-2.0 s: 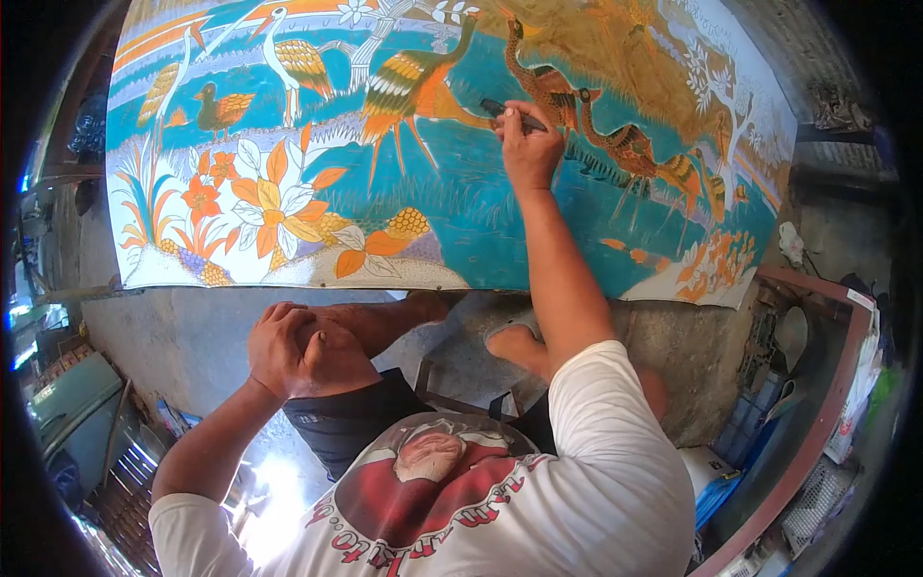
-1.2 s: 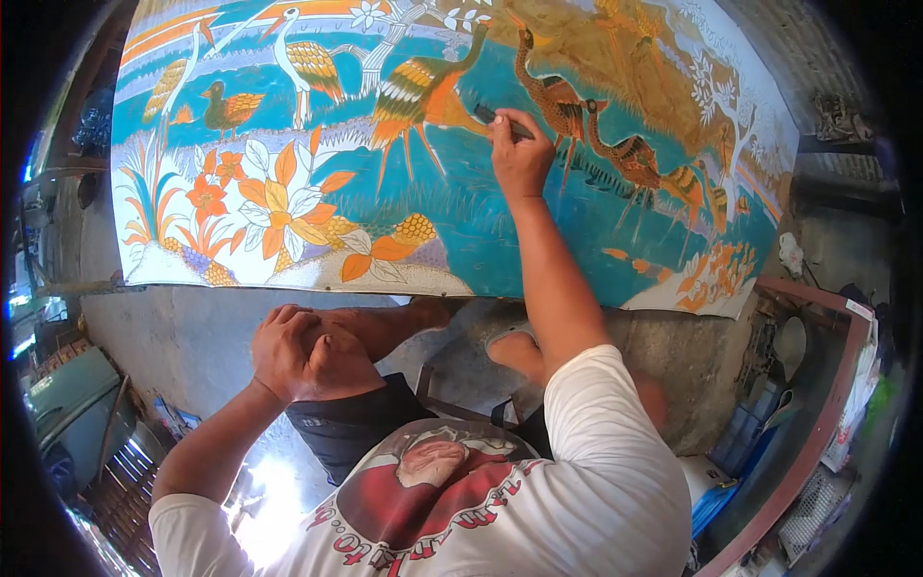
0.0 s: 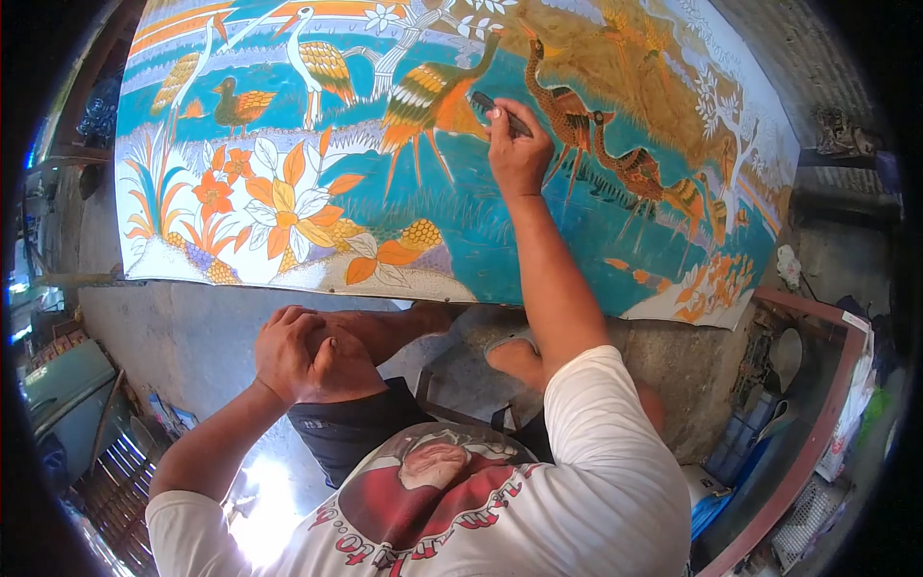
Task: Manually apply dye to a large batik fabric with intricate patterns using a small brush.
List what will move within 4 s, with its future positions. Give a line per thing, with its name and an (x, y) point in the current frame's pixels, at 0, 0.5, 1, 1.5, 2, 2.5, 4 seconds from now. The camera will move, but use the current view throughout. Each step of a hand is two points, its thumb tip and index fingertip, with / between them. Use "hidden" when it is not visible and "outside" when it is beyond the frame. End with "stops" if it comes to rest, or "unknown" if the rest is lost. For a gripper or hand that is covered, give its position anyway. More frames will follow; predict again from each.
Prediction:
small dark dye brush: (502, 114) (489, 184) (673, 325) (620, 494) (593, 485) hidden (516, 126)
left hand: (328, 346)/(320, 328) (337, 347)/(327, 326) (373, 345)/(352, 327) (411, 338)/(396, 309) (382, 309)/(369, 273) (378, 359)/(352, 334) (500, 374)/(497, 326)
right hand: (496, 111)/(497, 108) (497, 185)/(488, 177) (692, 342)/(684, 329) (631, 500)/(627, 490) (592, 487)/(591, 484) (608, 505)/(604, 496) (543, 132)/(534, 123)

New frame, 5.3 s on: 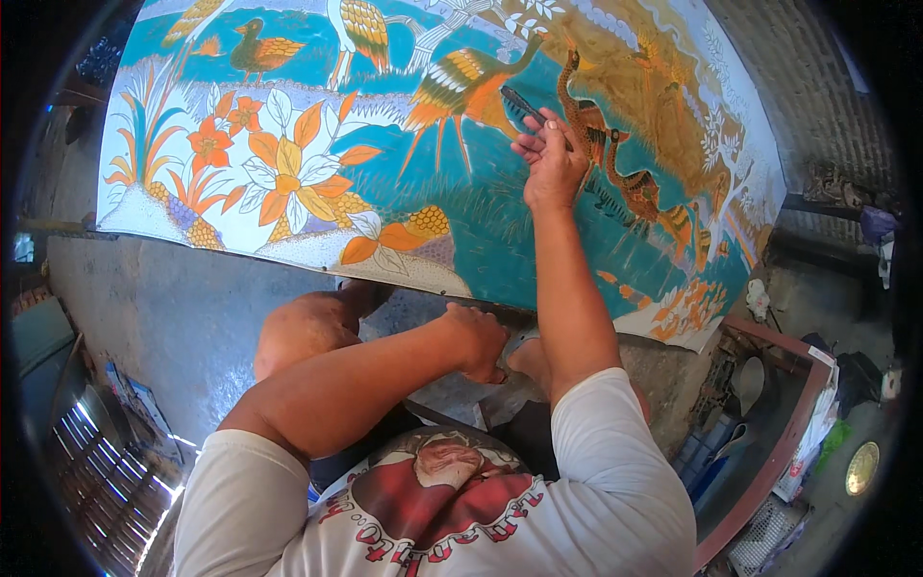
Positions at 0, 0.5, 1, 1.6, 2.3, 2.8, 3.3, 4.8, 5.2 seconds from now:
small dark dye brush: (532, 114) (531, 114) (521, 119) (522, 127) (673, 421) (567, 500) hidden (527, 111) (524, 117)
left hand: (497, 381)/(490, 341) (497, 377)/(491, 340) (500, 382)/(489, 344) (503, 376)/(491, 338) (494, 326)/(493, 281) (442, 286)/(434, 263) (350, 306)/(325, 275) (302, 392)/(297, 343) (307, 394)/(302, 344)
right hand: (550, 123)/(542, 111) (547, 123)/(539, 112) (536, 127)/(528, 116) (541, 133)/(532, 123) (685, 437)/(679, 426) (570, 502)/(567, 498) (550, 493)/(548, 483) (538, 114)/(534, 109) (532, 120)/(528, 116)

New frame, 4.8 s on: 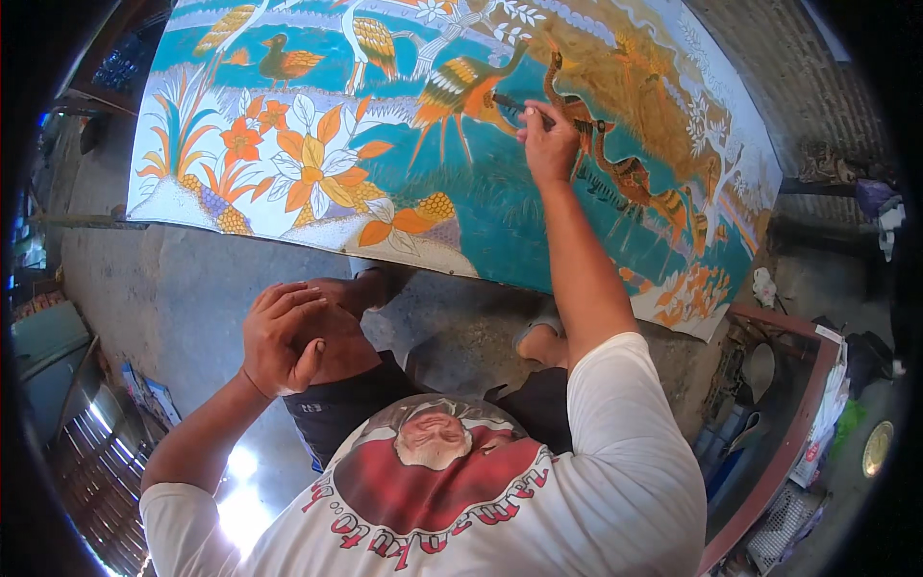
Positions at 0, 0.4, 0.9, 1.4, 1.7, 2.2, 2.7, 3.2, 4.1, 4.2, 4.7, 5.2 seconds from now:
small dark dye brush: (519, 108) (518, 114) (519, 114) (528, 130) (541, 126) (540, 138) (542, 136) (555, 136) (682, 313) (666, 399) (581, 488) (613, 434)
left hand: (322, 347)/(320, 304) (327, 347)/(325, 305) (329, 346)/(327, 303) (335, 344)/(330, 303) (335, 344)/(333, 301) (337, 343)/(336, 302) (339, 341)/(334, 301) (340, 341)/(336, 301) (364, 288)/(351, 282) (373, 291)/(355, 280) (359, 254)/(336, 243) (353, 271)/(322, 253)
right hand: (529, 110)/(526, 106) (524, 116)/(521, 113) (527, 116)/(524, 113) (536, 131)/(533, 128) (550, 129)/(546, 123) (550, 139)/(545, 133) (550, 140)/(544, 135) (565, 138)/(559, 130) (700, 331)/(693, 321) (677, 410)/(672, 404) (584, 490)/(583, 487) (570, 487)/(568, 476)

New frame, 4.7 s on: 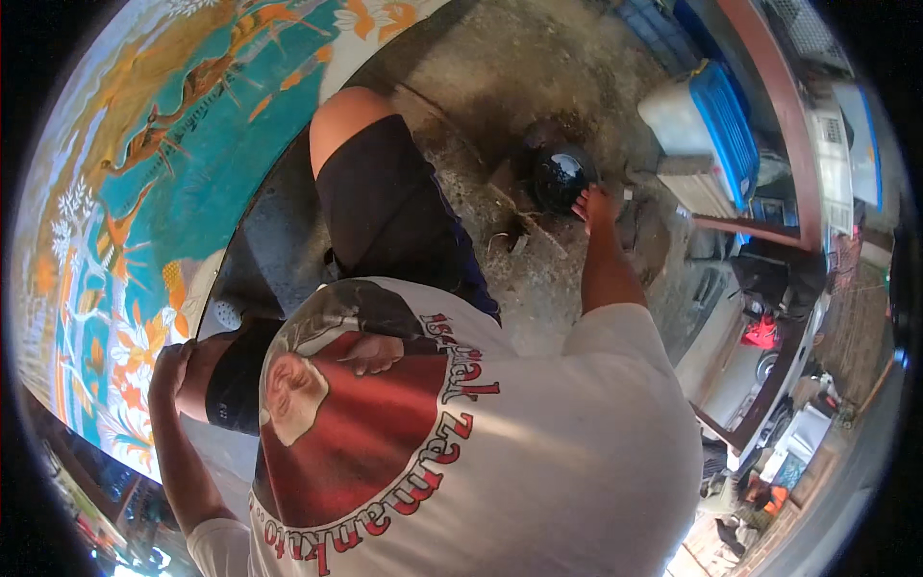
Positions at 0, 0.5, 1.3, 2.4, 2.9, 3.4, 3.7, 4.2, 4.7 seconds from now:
small dark dye brush: (586, 186) (470, 130) (130, 87) (110, 139) (103, 151) (102, 149) (108, 141) (100, 150) (98, 163)
left hand: (191, 345)/(190, 356) (200, 353)/(194, 368) (255, 258)/(255, 260) (243, 260)/(244, 270) stops
right hand: (589, 184)/(587, 183) (586, 197)/(575, 192) (146, 59)/(141, 63) (110, 134)/(109, 134) (103, 144)/(103, 144) (102, 141)/(102, 141) (107, 137)/(108, 136) (100, 143)/(101, 143) (97, 157)/(98, 157)

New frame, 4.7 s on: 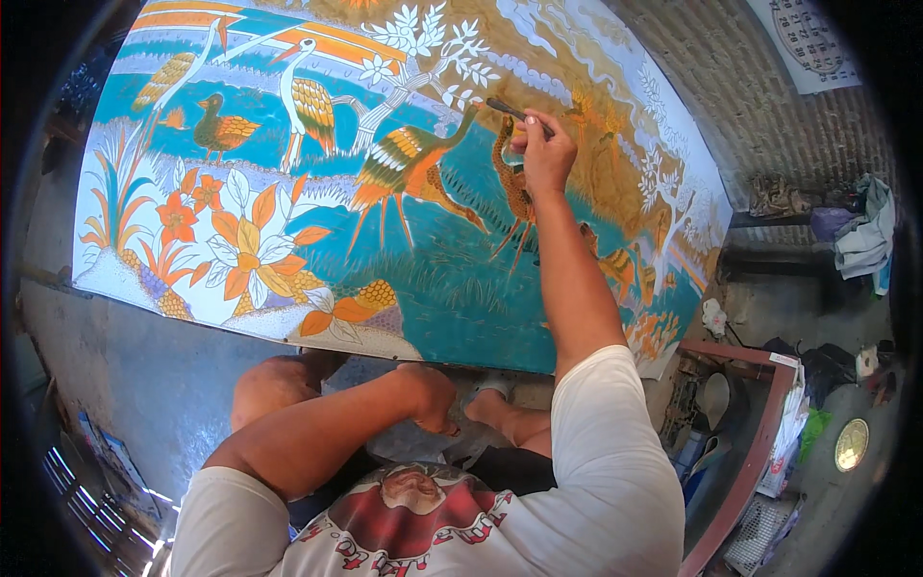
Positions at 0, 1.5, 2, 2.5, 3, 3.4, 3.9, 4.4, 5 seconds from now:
small dark dye brush: (518, 115) (511, 118) (508, 117) (514, 122) (510, 123) (515, 120) (506, 125) (560, 192) (604, 509)
left hand: (455, 436)/(423, 412) (454, 436)/(425, 412) (454, 436)/(423, 414) (456, 436)/(424, 413) (455, 436)/(423, 414) (456, 436)/(422, 414) (454, 437)/(423, 414) (453, 411)/(427, 386) (413, 377)/(394, 351)
right hand: (529, 117)/(524, 112) (519, 121)/(514, 113) (521, 122)/(516, 114) (528, 125)/(523, 119) (525, 128)/(518, 123) (530, 124)/(524, 120) (526, 127)/(519, 124) (587, 209)/(578, 199) (615, 515)/(610, 507)

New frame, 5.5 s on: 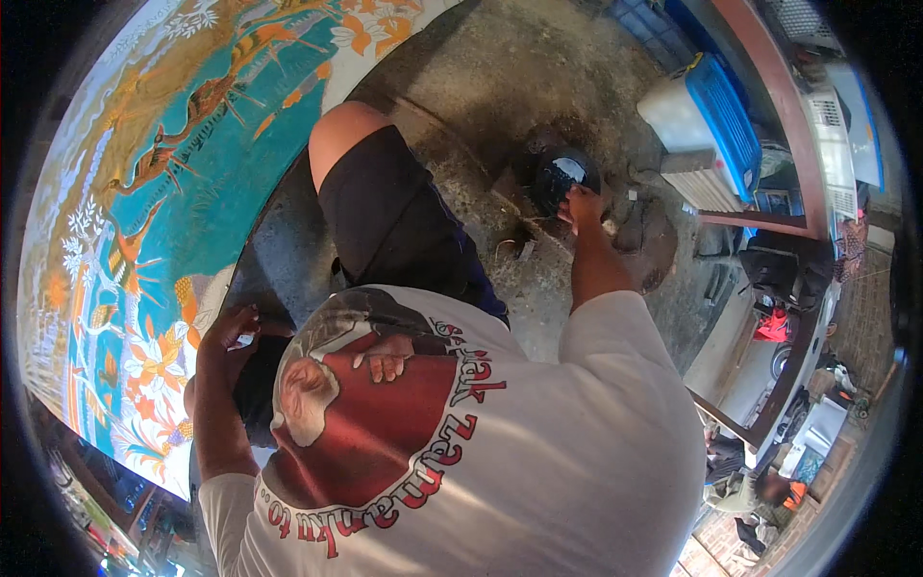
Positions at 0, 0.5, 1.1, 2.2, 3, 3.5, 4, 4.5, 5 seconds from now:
small dark dye brush: (573, 188) (436, 131) (137, 101) (119, 181) (117, 177) (120, 179) (121, 179) (122, 183) (125, 188)
left hand: (251, 313)/(254, 318) (255, 293)/(254, 297) (235, 256)/(207, 237) stops
right hand: (571, 184)/(570, 185) (621, 147)/(612, 142) (152, 67)/(145, 79) (119, 175)/(119, 175) (118, 173)/(117, 173) (121, 173)/(121, 173) (122, 170)/(121, 169) (119, 173)/(122, 175) (123, 181)/(125, 182)

